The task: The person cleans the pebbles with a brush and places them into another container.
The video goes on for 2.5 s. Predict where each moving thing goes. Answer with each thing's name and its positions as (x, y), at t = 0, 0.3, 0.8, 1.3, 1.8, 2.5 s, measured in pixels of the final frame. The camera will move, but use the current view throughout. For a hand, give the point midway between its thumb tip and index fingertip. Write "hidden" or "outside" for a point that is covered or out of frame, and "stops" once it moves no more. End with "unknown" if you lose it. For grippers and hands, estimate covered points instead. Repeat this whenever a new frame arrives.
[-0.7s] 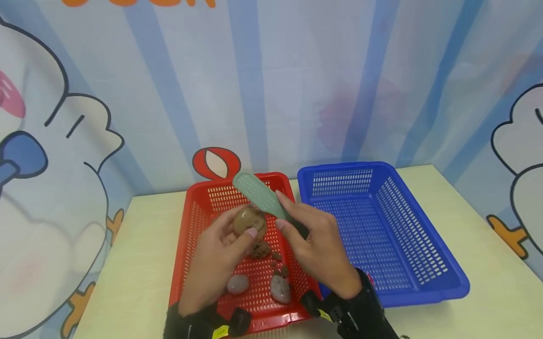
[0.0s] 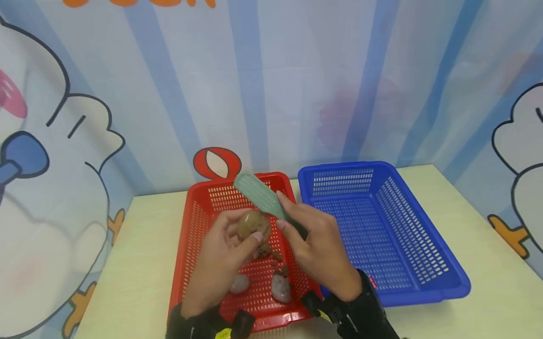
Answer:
green scrub brush: (271, 202) (262, 214) (274, 201) (268, 213) (264, 215) (261, 213)
muddy brown pebble: (254, 227) (236, 220) (252, 223) (227, 217) (228, 218) (239, 223)
left hand: (256, 216) (244, 209) (254, 212) (234, 205) (236, 203) (244, 205)
right hand: (277, 206) (271, 214) (279, 206) (276, 214) (272, 216) (269, 214)

